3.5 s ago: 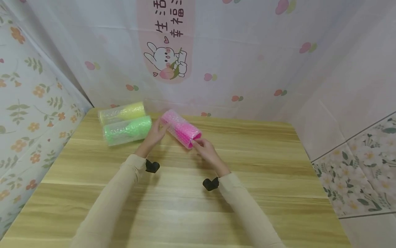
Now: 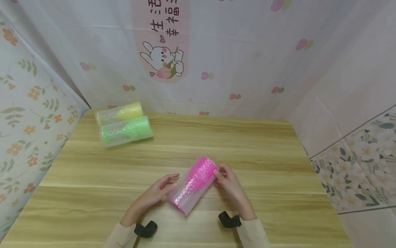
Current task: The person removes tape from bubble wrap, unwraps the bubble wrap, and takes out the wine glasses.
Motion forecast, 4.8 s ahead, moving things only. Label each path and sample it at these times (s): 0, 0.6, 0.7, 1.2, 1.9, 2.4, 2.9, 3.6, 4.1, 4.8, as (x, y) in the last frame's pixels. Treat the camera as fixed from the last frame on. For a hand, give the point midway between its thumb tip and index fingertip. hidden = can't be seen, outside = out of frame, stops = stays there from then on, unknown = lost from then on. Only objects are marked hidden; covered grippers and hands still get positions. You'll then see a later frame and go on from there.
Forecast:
left hand: (180, 180) (187, 166) (188, 166) (188, 165) (188, 170) stops
right hand: (217, 169) (201, 165) (204, 166) (206, 167) (205, 166) (194, 174) (193, 174) (194, 176) (194, 175) (204, 173)

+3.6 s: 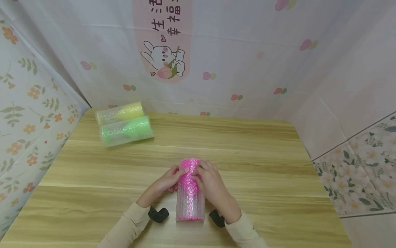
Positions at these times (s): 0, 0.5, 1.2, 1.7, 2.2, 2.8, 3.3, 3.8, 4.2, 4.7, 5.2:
clear bubble wrap sheet: (191, 191) (191, 191) (191, 190) (192, 190) (193, 190) (193, 191) (195, 190) (197, 190) (199, 190) stops
right hand: (194, 178) (194, 176) (204, 175) (212, 179) (219, 177) (210, 163) (209, 166) (213, 170) (216, 170) (220, 172) (217, 170)

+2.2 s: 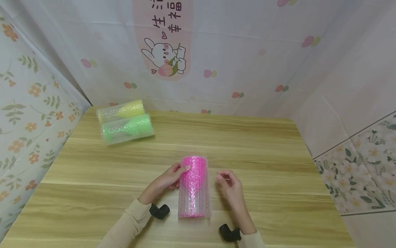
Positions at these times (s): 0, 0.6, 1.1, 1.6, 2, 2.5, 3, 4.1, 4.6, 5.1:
clear bubble wrap sheet: (194, 188) (195, 189) (196, 188) (198, 188) (200, 188) (202, 188) (202, 188) (202, 187) stops
left hand: (189, 169) (189, 169) (190, 169) (190, 170) (191, 170) (190, 169) (190, 168) (189, 169) (190, 169) (207, 166)
right hand: (220, 175) (211, 161) (210, 164) (214, 168) (217, 168) (221, 170) (218, 168) (211, 167) (213, 168) (211, 164)

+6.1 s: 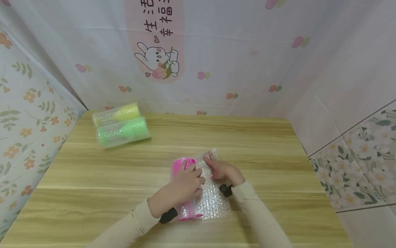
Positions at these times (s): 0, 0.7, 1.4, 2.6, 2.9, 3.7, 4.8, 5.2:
pink plastic wine glass: (183, 180) (171, 188) (168, 184) (169, 184) (172, 179) (208, 132) (202, 117) (201, 114)
clear bubble wrap sheet: (201, 189) (188, 190) (183, 181) stops
left hand: (204, 188) (155, 177) (157, 166) (154, 164) (155, 167) (156, 165) (155, 163) (153, 163)
right hand: (211, 168) (212, 167) (211, 164) (170, 208) (173, 200) (207, 136) (198, 141) (198, 139)

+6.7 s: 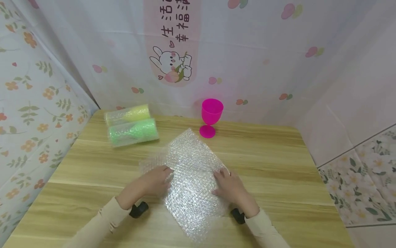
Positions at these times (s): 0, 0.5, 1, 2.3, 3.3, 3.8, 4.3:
clear bubble wrap sheet: (191, 181) (197, 179) (203, 178) (239, 174) (261, 162) stops
left hand: (173, 179) (178, 204) (182, 202) (217, 194) (239, 186) (240, 185) (231, 183)
right hand: (215, 182) (227, 189) (225, 194) (249, 199) (265, 182) (251, 189) (251, 189)

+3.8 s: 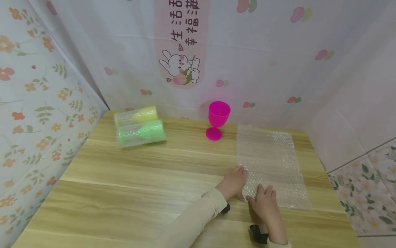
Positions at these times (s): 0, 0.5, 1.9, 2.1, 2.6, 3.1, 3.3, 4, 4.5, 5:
green wine glass in bubble wrap: (142, 134) (142, 134) (142, 134) (143, 134) (170, 150) (181, 157) (188, 162) (204, 176) (193, 181) (187, 195)
left hand: (247, 188) (238, 186) (124, 144) (124, 146) (149, 157) (159, 158) (164, 160) (180, 177) (185, 172) (184, 169)
right hand: (258, 192) (258, 192) (187, 160) (188, 160) (191, 157) (199, 164) (205, 169) (227, 174) (206, 177) (200, 189)

